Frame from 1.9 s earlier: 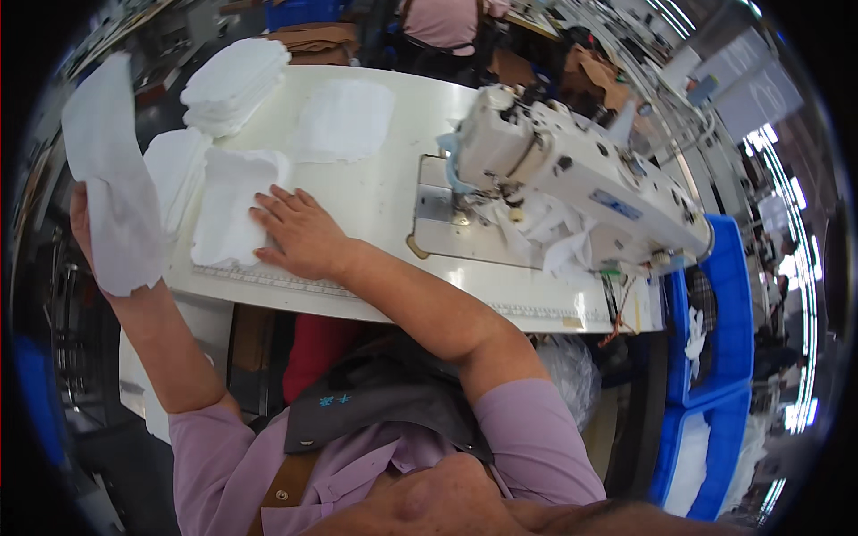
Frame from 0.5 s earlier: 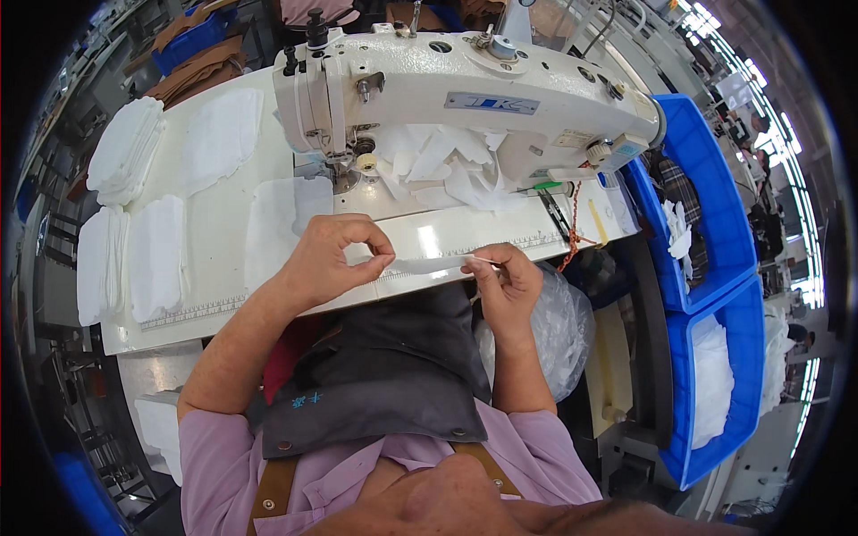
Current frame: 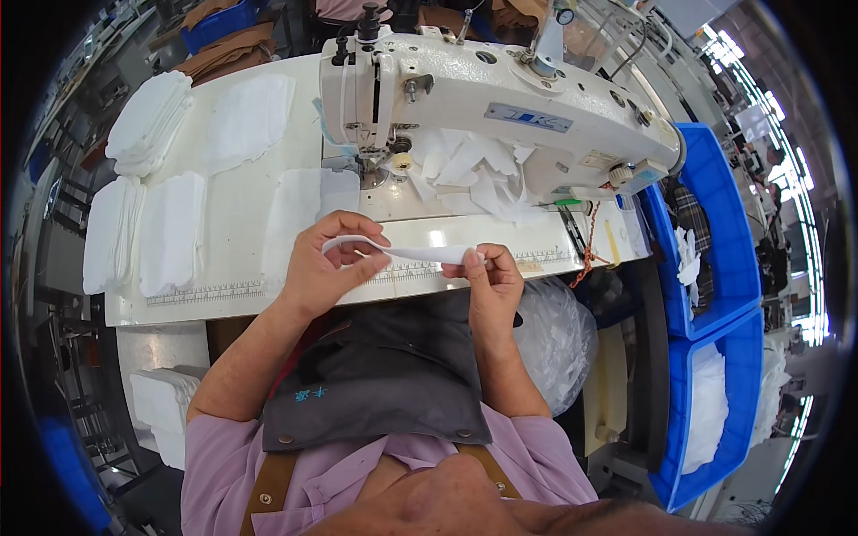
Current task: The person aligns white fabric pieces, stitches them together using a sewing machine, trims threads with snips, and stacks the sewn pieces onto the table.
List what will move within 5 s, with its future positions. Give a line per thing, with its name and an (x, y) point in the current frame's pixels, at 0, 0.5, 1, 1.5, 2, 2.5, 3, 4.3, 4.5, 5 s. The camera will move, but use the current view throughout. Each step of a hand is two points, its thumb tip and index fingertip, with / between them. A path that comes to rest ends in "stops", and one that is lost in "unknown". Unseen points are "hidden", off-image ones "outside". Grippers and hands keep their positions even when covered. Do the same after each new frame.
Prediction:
white fabric strip: (402, 252) (382, 258) (393, 259) (394, 268) (305, 251) (358, 274) (347, 246) (340, 237) stops
white fabric strip: (406, 253) (387, 261) (396, 263) (403, 274) (498, 205) (481, 202) stops
left hand: (381, 263)/(380, 229) (374, 264)/(375, 227) (377, 263)/(375, 266) (372, 266)/(375, 266) (290, 254)/(294, 253) (337, 244)/(335, 252) (325, 210)/(326, 214) (350, 186)/(344, 182) stops
right hand: (466, 256)/(468, 254) (408, 272)/(409, 261) (412, 268)/(409, 264) (422, 263)/(422, 261) (509, 193)/(519, 183) (361, 278)/(369, 233) (364, 270)/(364, 250) (360, 263)/(347, 233) stops

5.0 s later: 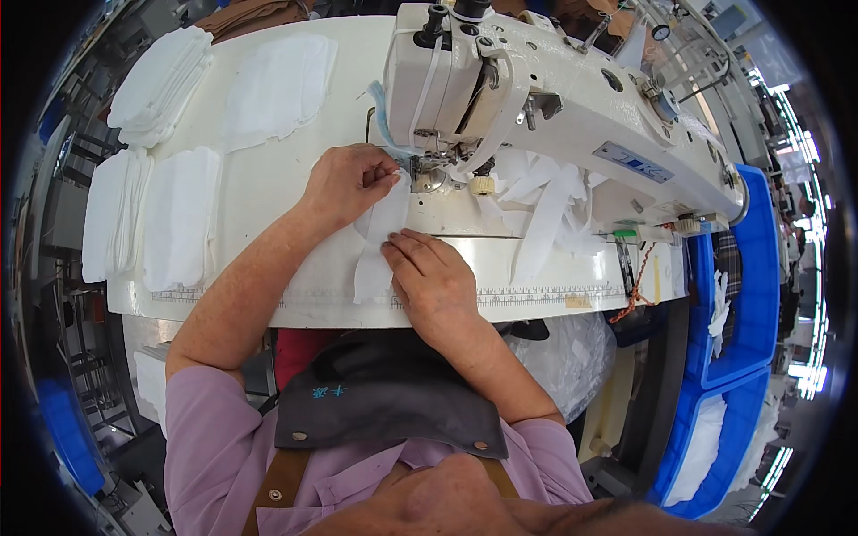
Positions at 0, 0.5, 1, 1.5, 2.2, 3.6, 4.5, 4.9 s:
thin white fabric panel: (337, 252) (355, 257) (361, 251) (370, 227) (361, 217) (357, 166) (351, 122) (331, 217)
white fabric strip: (379, 239) (396, 240) (400, 232) (400, 231) (405, 223) (387, 162) (390, 129) (366, 206)
left hand: (392, 182)/(385, 176) (394, 214)/(401, 192) (399, 202)/(407, 177) (394, 260)/(404, 209) (392, 285)/(398, 276) (400, 234)/(414, 198) (393, 172)/(394, 133) (368, 285)/(377, 237)
right hand: (400, 276)/(392, 245) (419, 266)/(410, 240) (422, 255)/(413, 230) (417, 256)/(410, 225) (408, 333)/(412, 288) (423, 266)/(422, 243) (420, 225)/(425, 199) (408, 249)/(403, 222)

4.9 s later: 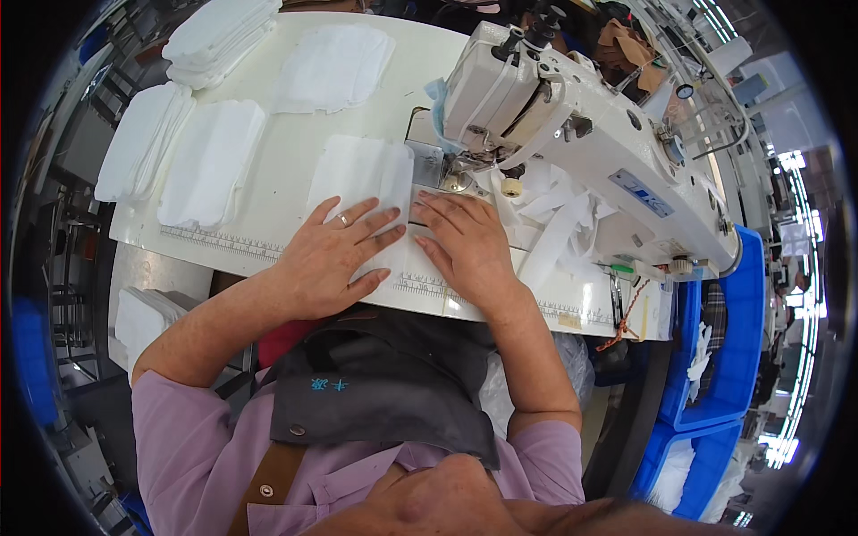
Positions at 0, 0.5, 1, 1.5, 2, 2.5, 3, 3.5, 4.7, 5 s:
thin white fabric panel: (359, 194) (356, 227) (313, 74) (331, 70) stops
white fabric strip: (394, 192) (391, 224) (350, 77) (367, 72) stops
thin white fabric panel: (210, 162) (210, 162) (212, 164) (214, 166) (214, 166) (217, 164) (215, 164) (208, 172) (367, 219) (379, 214)
left hand: (378, 267)/(395, 224) (361, 188)/(350, 169) (297, 42)/(285, 29) (231, 165)/(221, 151) (222, 164)/(222, 161) (225, 162)/(224, 158) (218, 155)/(218, 151) (209, 147)/(209, 143) (377, 250)/(389, 221) (410, 274)/(424, 238)
right hand: (422, 241)/(424, 214) (397, 289)/(400, 240) (402, 280)/(403, 240) (393, 277)/(387, 241) (236, 219)/(223, 172) (244, 172)/(244, 134) (242, 148)/(250, 119) (223, 204)/(226, 158) (510, 301)/(550, 265) (493, 329)/(526, 293)

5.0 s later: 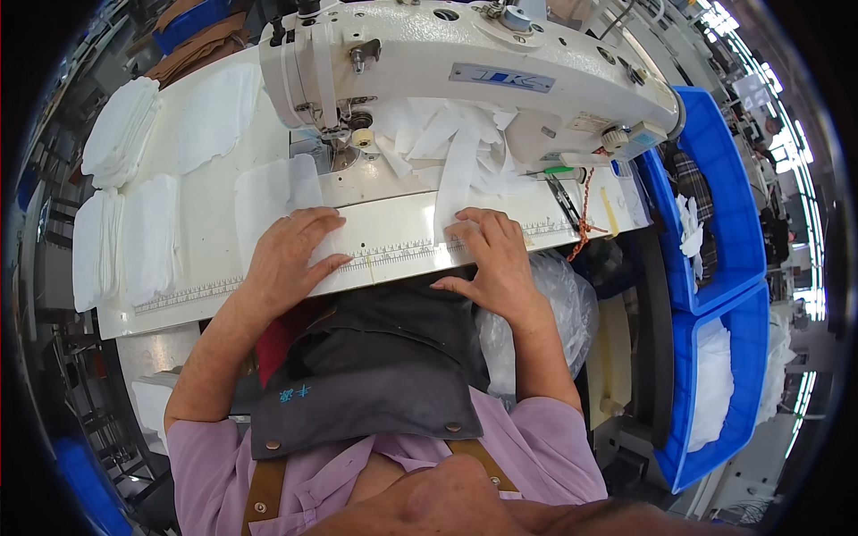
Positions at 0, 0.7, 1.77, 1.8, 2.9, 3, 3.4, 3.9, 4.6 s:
white fabric strip: (456, 182) (352, 264) (314, 220) (314, 220) (327, 217) (329, 216) (330, 214) (327, 200) (328, 205)
thin white fabric panel: (279, 217) (261, 227) (261, 227) (261, 227) (284, 224) (286, 222) (287, 220) (290, 199) (294, 205)
left hand: (339, 258)/(336, 220) (353, 216)/(341, 159) (307, 173)/(300, 173) (308, 173)/(300, 173) (327, 191)/(326, 170) (329, 188)/(330, 166) (330, 184)/(331, 162) (333, 265)/(336, 238) (329, 270)/(339, 254)
right hand: (443, 280)/(457, 231) (398, 326)/(395, 315) (344, 278)/(321, 257) (344, 279)/(321, 258) (355, 271)/(337, 253) (355, 268)/(339, 250) (355, 264)/(341, 247) (351, 261)/(345, 246) (355, 295)/(349, 265)

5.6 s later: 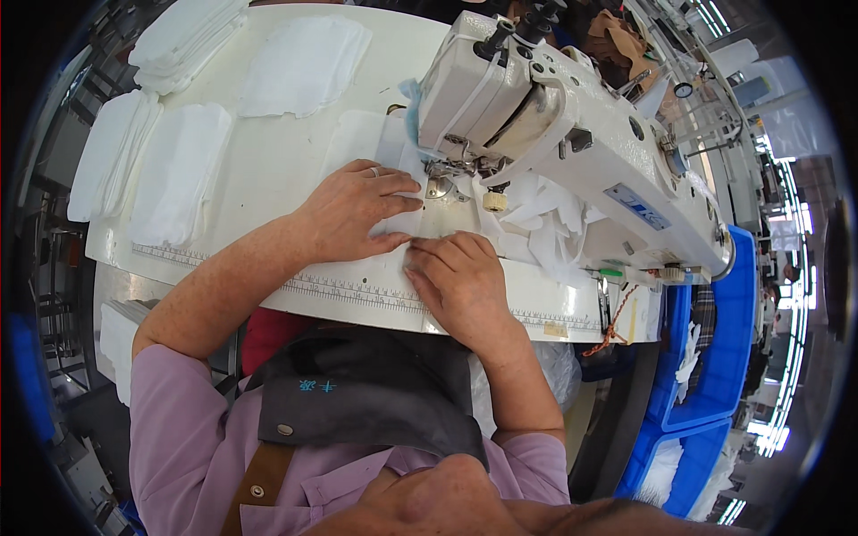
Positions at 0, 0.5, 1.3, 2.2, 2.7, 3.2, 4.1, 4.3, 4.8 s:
white fabric strip: (402, 163) (405, 130) (424, 62) (339, 72) stops
thin white fabric panel: (369, 158) (375, 130) (388, 67) (302, 69) stops
left hand: (399, 237)/(413, 206) (395, 222)/(413, 192) (372, 62)/(366, 53) unknown
right hand: (412, 277)/(415, 259) (419, 231)/(427, 205) (419, 224)/(427, 195) (427, 219)/(431, 192) (425, 223)/(430, 194) (422, 226)/(427, 194) (428, 230)/(429, 197) (426, 229)/(428, 197) (421, 229)/(428, 198)

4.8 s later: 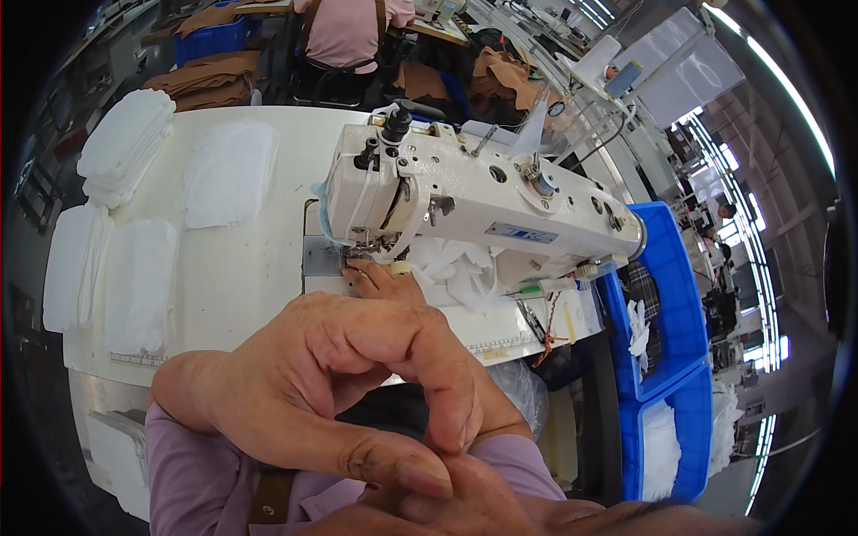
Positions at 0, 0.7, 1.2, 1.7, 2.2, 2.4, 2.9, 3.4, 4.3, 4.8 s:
white fabric strip: hidden hidden hidden hidden (411, 237) (449, 309) (446, 389) (402, 370) (397, 396) (372, 373)
left hand: (440, 499)/(443, 422) outside/(147, 425) (179, 524)/(129, 429) (219, 480)/(173, 392) (218, 504)/(175, 398) (221, 482)/(173, 383) (433, 403)/(468, 398) (408, 369)/(404, 363) (295, 341)/(291, 334) (225, 367)/(217, 365)
right hand: (356, 301)/(356, 274) (360, 294)/(364, 286) (407, 294)/(424, 267) (469, 315)/(472, 304) (429, 249)/(435, 223) (448, 274)/(439, 250) (424, 366)/(431, 350) (415, 411)/(418, 406) (408, 400)/(392, 397) (368, 374)/(357, 364)

